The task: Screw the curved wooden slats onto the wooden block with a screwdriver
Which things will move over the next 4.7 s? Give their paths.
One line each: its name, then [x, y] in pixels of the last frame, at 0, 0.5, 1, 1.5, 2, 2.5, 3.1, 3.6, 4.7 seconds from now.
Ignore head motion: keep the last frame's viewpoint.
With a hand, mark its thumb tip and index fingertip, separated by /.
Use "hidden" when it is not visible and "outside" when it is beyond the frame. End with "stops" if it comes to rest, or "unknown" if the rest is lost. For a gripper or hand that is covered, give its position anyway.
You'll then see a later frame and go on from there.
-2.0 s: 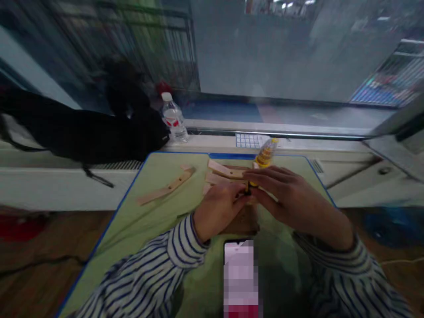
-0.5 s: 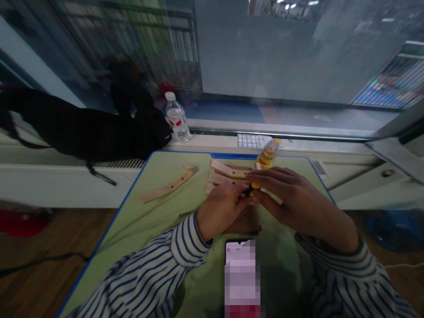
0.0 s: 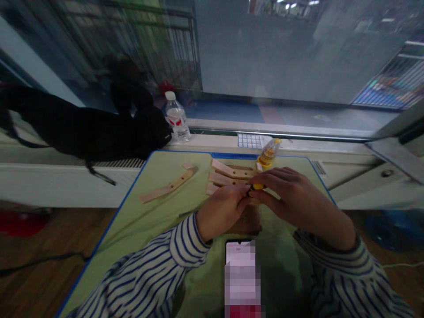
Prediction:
left hand: [250, 198]/[255, 196] [253, 198]/[252, 194] [253, 197]/[251, 194] [252, 199]/[255, 195] [251, 198]/[253, 195] [252, 198]/[252, 195] [251, 198]/[255, 197] [244, 197]/[253, 185] [208, 204]/[223, 179]
right hand: [254, 194]/[251, 186] [252, 195]/[251, 188] [258, 196]/[245, 185] [254, 194]/[252, 187] [255, 191]/[252, 183] [258, 194]/[247, 182] [257, 193]/[255, 187] [255, 193]/[255, 186] [266, 192]/[260, 185]

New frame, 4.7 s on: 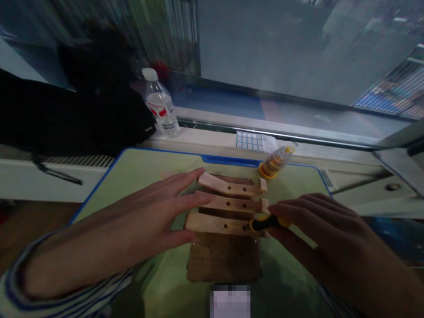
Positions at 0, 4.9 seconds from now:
right hand: [279, 238]/[270, 220] [268, 225]/[274, 216]

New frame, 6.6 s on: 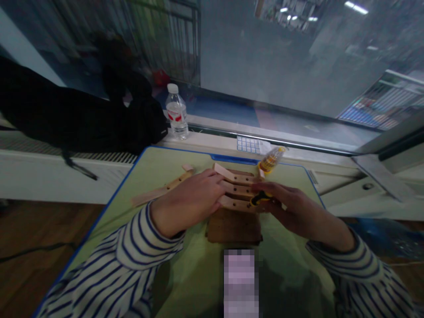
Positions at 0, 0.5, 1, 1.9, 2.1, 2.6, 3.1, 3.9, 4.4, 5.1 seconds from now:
left hand: [223, 201]/[231, 197] [224, 202]/[229, 199] [223, 202]/[229, 199] [224, 202]/[227, 199] [223, 202]/[228, 199] [256, 207]/[259, 193] [256, 200]/[255, 198] [259, 204]/[257, 200] [259, 202]/[260, 201] [262, 206]/[265, 201]
right hand: [266, 205]/[251, 188] [261, 202]/[257, 185] [258, 202]/[259, 186] [263, 205]/[256, 191] [262, 204]/[260, 187] [267, 203]/[257, 185] [267, 196]/[254, 185] [262, 199]/[254, 189] [265, 199]/[253, 187] [261, 201]/[256, 190]

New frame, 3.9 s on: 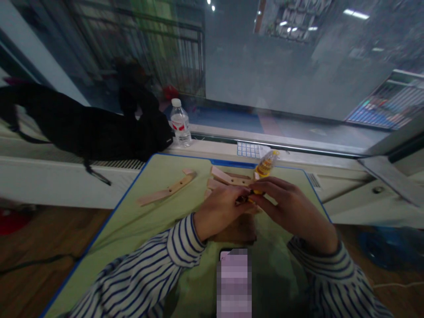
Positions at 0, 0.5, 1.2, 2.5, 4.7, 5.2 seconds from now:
left hand: [254, 205]/[253, 202] [253, 203]/[255, 203] [256, 207]/[260, 202] [245, 207]/[252, 200] unknown
right hand: [253, 199]/[247, 190] [256, 199]/[246, 188] [252, 201]/[249, 191] [253, 199]/[250, 193] [272, 205]/[259, 197] [271, 210]/[258, 194]

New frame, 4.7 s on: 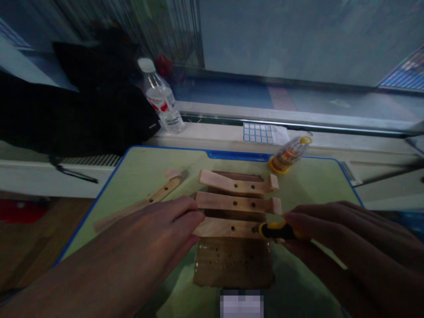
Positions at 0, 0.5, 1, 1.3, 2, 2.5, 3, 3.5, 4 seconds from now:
yellow and black screwdriver: [281, 231] [280, 231] [276, 227] [272, 227] [283, 223] [278, 220] [280, 217] [279, 217] [279, 214]
right hand: [313, 250]/[288, 235] [310, 256]/[285, 227] [295, 250]/[280, 228] [278, 244]/[270, 227] [295, 240]/[278, 208] [295, 232]/[276, 211] [287, 228]/[275, 208] [285, 228]/[273, 208] [284, 223]/[272, 204]

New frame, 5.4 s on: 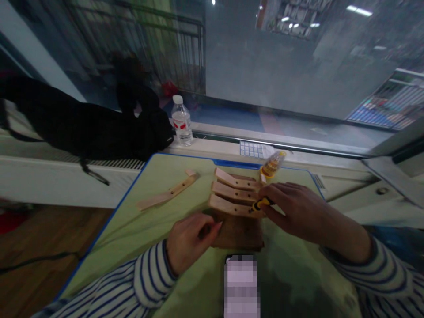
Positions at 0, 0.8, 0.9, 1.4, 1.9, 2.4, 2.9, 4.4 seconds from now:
yellow and black screwdriver: [262, 203] [259, 210] [259, 210] [267, 210] [269, 210] [265, 208] [266, 208] [259, 208]
left hand: [219, 226]/[214, 229] [224, 219]/[225, 208] [224, 218]/[224, 207] [224, 219]/[224, 207] [223, 219]/[224, 207] [224, 217]/[225, 207] [224, 218]/[226, 205] [218, 217]/[217, 199]
right hand: [266, 206]/[260, 200] [269, 214]/[265, 219] [270, 214]/[269, 221] [271, 215]/[273, 224] [268, 215]/[270, 222] [271, 213]/[260, 209] [268, 213]/[258, 213] [269, 214]/[261, 216]

